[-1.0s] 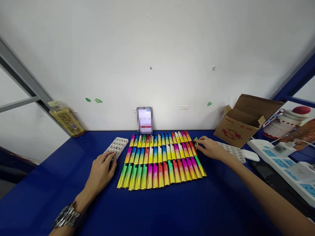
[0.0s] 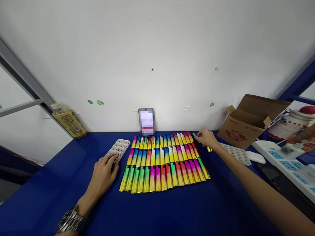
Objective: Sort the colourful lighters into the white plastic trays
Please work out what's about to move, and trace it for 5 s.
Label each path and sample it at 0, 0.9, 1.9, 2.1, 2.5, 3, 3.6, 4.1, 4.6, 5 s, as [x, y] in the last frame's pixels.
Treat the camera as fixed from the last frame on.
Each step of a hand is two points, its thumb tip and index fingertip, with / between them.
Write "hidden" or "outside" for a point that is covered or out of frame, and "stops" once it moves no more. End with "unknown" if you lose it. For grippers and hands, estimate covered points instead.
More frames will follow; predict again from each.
green and gold lighter: [209, 148] [209, 148] [209, 148] [209, 148] [209, 148] [204, 154] [203, 152] [200, 151] stops
right hand: [194, 138]/[197, 140] [196, 139]/[199, 142] [193, 137]/[196, 139] [194, 134]/[196, 138] [198, 136]/[200, 135] [203, 154]/[206, 155] [204, 147]/[203, 152] [199, 139]/[196, 144] [196, 139]/[190, 138] [200, 140]/[195, 136]

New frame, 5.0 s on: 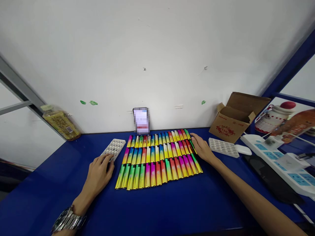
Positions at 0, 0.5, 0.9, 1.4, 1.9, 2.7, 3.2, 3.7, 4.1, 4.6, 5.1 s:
white plastic tray: [113, 150] [114, 152] [114, 153] [181, 170] [218, 163] [195, 155] [164, 154] stops
magenta and gold lighter: [129, 142] [129, 142] [129, 142] [129, 142] [129, 142] [130, 140] [123, 139] [163, 137] [180, 141] [179, 142] [176, 141]
left hand: [113, 161]/[114, 156] [113, 161]/[113, 158] [114, 158]/[106, 150] [171, 180]/[166, 155] [148, 148]/[148, 146] [131, 140]/[128, 144] [126, 139]/[124, 145] [160, 145]/[162, 144] [150, 147]/[153, 149] [150, 148]/[152, 148] [157, 161]/[153, 139]
right hand: [193, 136]/[189, 134] [189, 133]/[186, 130] [191, 131]/[187, 131] [197, 181]/[193, 158] [214, 175]/[215, 162] [192, 165]/[192, 152] [161, 161]/[162, 150] [160, 136]/[158, 141] [181, 132]/[180, 145] [178, 136]/[179, 146] [176, 132]/[173, 144]

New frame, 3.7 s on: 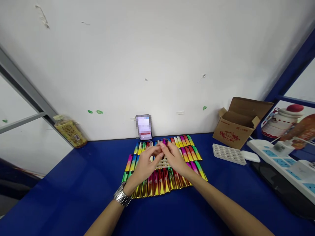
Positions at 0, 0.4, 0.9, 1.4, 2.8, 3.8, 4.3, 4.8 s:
magenta and gold lighter: [164, 144] [182, 148] [181, 148] [177, 147] [157, 147] stops
blue and gold lighter: hidden hidden hidden hidden [138, 148] [163, 147] [181, 148] [178, 149]
left hand: [162, 152]/[163, 151] [152, 154]/[155, 155] [152, 155]/[154, 154] [160, 168]/[155, 146] [139, 147]/[138, 147] [159, 156]/[159, 157] [161, 165]/[154, 150] [163, 171]/[154, 146]
right hand: [161, 143]/[159, 148] [182, 138]/[182, 152] [180, 142]/[181, 153] [177, 138]/[175, 150] [155, 148]/[156, 145] [159, 149]/[160, 153] [180, 138]/[178, 152] [177, 141]/[179, 154]

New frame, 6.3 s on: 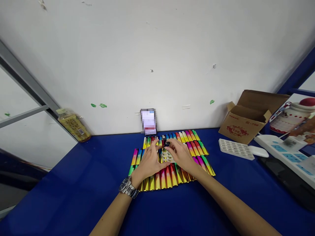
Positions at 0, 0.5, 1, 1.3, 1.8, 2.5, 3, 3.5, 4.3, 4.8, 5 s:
silver and gold lighter: [145, 143] [145, 143] [145, 143] [142, 142] [145, 131] [185, 142] [186, 146] [187, 146] [173, 144] [168, 148] [166, 149]
left hand: [170, 163]/[160, 139] [170, 163]/[160, 140] [144, 141]/[143, 141] [143, 143]/[140, 146] [144, 137]/[143, 137] [163, 158]/[155, 164] [167, 162]/[156, 164] stops
right hand: [167, 146]/[165, 143] [170, 146]/[167, 144] [177, 146]/[173, 146] [176, 146]/[174, 147] [174, 146]/[172, 148] [187, 135]/[181, 145] [184, 137]/[187, 151] [185, 139]/[188, 153] [174, 142]/[173, 146] [169, 147]/[168, 154] [167, 149]/[164, 149]

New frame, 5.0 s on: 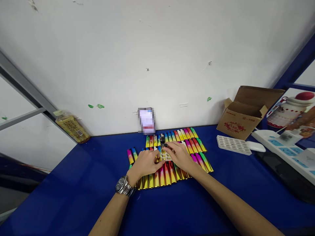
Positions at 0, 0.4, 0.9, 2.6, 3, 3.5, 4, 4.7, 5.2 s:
magenta and gold lighter: [130, 156] [130, 156] [130, 154] [184, 144] [184, 144] [181, 143] [166, 148] [163, 151] [163, 150]
blue and gold lighter: [135, 154] [135, 154] [135, 154] [135, 154] [135, 154] [135, 155] [136, 155] [137, 152] [153, 143]
left hand: [164, 160]/[157, 161] [164, 160]/[156, 162] [130, 151]/[126, 156] [162, 157]/[154, 163] [163, 158]/[154, 164] [149, 144]/[143, 155] [132, 143]/[129, 150] [138, 148]/[133, 153] [155, 148]/[151, 147]
right hand: [165, 148]/[162, 147] [165, 147]/[166, 151] [173, 142]/[174, 151] [184, 134]/[184, 147] [183, 139]/[184, 149] [182, 133]/[180, 146] [167, 147]/[165, 147] [164, 152]/[163, 147] [168, 153]/[167, 157]

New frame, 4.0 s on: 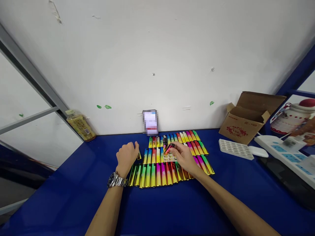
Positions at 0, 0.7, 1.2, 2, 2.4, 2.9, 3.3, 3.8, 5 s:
blue and gold lighter: [139, 155] [140, 152] [157, 143] [186, 143] [189, 145] [188, 146] [187, 145] [172, 147] [166, 154]
left hand: [136, 143]/[132, 150] [141, 148]/[136, 153] [158, 148]/[154, 148] [159, 151]/[156, 158] [158, 149]/[154, 156] [162, 154]/[155, 159] [168, 161]/[156, 162] [152, 145]/[147, 155] [151, 144]/[146, 153]
right hand: [170, 148]/[168, 148] [167, 153]/[166, 147] [170, 153]/[169, 157] [189, 134]/[185, 140] [189, 137]/[189, 148] [187, 138]/[188, 149] [186, 139]/[187, 149] [174, 147]/[174, 147] [165, 157]/[166, 151]

